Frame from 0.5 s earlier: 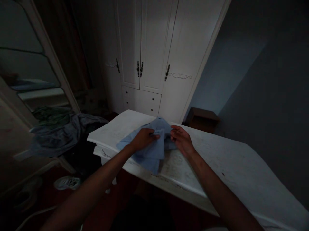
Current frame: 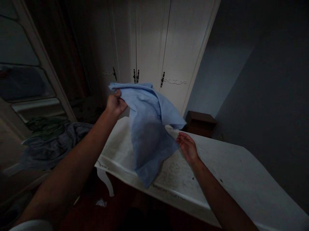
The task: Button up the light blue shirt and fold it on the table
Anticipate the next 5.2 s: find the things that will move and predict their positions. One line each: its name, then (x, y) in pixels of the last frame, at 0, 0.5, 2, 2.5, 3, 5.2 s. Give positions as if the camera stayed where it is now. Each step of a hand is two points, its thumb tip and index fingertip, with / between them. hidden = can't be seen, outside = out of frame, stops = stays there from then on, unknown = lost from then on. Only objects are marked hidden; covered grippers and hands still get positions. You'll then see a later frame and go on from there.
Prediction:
light blue button-up shirt: (149, 125) (141, 150) (122, 168) (141, 166) (146, 162) (152, 164)
right hand: (180, 138)/(179, 135) (168, 145)/(168, 141) (155, 160)/(154, 157) (171, 113)/(169, 114) (161, 144)/(156, 144) unknown

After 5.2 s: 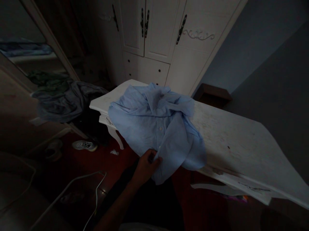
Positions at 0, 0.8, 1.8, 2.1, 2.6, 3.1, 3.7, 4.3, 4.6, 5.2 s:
light blue button-up shirt: (159, 127) (157, 126) (150, 127) (151, 128) (153, 127) (154, 126) stops
left hand: (160, 158)/(157, 160) (161, 157)/(157, 149) (161, 157)/(161, 146) (161, 153)/(163, 148) (162, 152)/(166, 149) (164, 148)/(167, 146) (163, 149)/(166, 146) (160, 149)/(164, 148) (161, 150)/(165, 148) (159, 148)/(162, 147)

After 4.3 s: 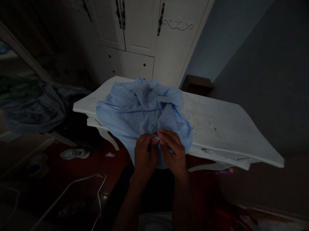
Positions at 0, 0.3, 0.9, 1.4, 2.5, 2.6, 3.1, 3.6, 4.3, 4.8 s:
left hand: (156, 140)/(159, 138) (157, 140)/(160, 138) (154, 139)/(157, 138) (137, 137)/(143, 141) (158, 138)/(160, 134) (159, 138)/(162, 135) (157, 138)/(158, 133) (159, 137)/(158, 133) (156, 136)/(156, 131) (153, 136)/(152, 132)
right hand: (163, 142)/(156, 134) (163, 142)/(157, 137) (159, 140)/(157, 137) (175, 138)/(175, 139) (160, 137)/(160, 133) (162, 136)/(160, 133) (161, 135)/(157, 136) (161, 134)/(157, 135) (159, 134)/(158, 133) (157, 136)/(154, 127)

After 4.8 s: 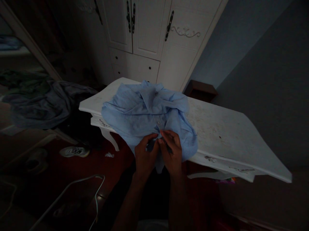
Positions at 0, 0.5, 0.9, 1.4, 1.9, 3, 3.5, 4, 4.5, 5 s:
left hand: (158, 141)/(157, 136) (159, 140)/(158, 137) (159, 140)/(158, 138) (160, 139)/(155, 140) (151, 135)/(148, 136) unknown
right hand: (162, 141)/(160, 131) (165, 138)/(159, 136) (165, 137)/(160, 136) (164, 135)/(161, 135) (164, 135)/(162, 134) (165, 136)/(162, 138) (167, 136)/(163, 137) (165, 134)/(162, 133) (153, 130)/(154, 131) (160, 121)/(161, 124)

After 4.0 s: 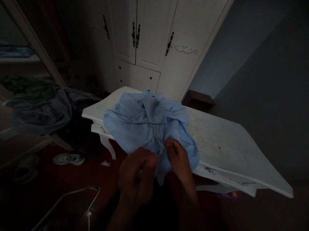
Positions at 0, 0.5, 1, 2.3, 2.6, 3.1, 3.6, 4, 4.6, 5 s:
right hand: (167, 144)/(164, 142) (154, 139)/(155, 140) (162, 130)/(162, 133) (162, 125)/(161, 125) (161, 125)/(160, 126) (161, 123)/(163, 126) (160, 122)/(160, 121) (160, 121)/(156, 121) (160, 121)/(158, 122) (160, 122)/(159, 122)

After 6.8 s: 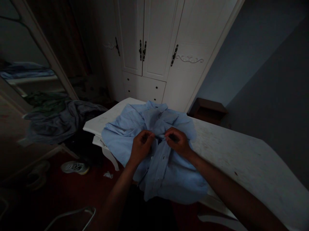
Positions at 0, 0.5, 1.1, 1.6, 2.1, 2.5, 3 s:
left hand: (154, 134)/(154, 137) (158, 134)/(159, 125) (142, 109)/(143, 110) (156, 134)/(155, 126) (115, 104)/(107, 96) (158, 135)/(158, 135) (163, 135)/(161, 136)
right hand: (165, 138)/(165, 138) (162, 146)/(159, 145) (175, 125)/(175, 125) (228, 111)/(227, 116) (182, 121)/(177, 118) (162, 141)/(160, 140) (167, 136)/(167, 135)

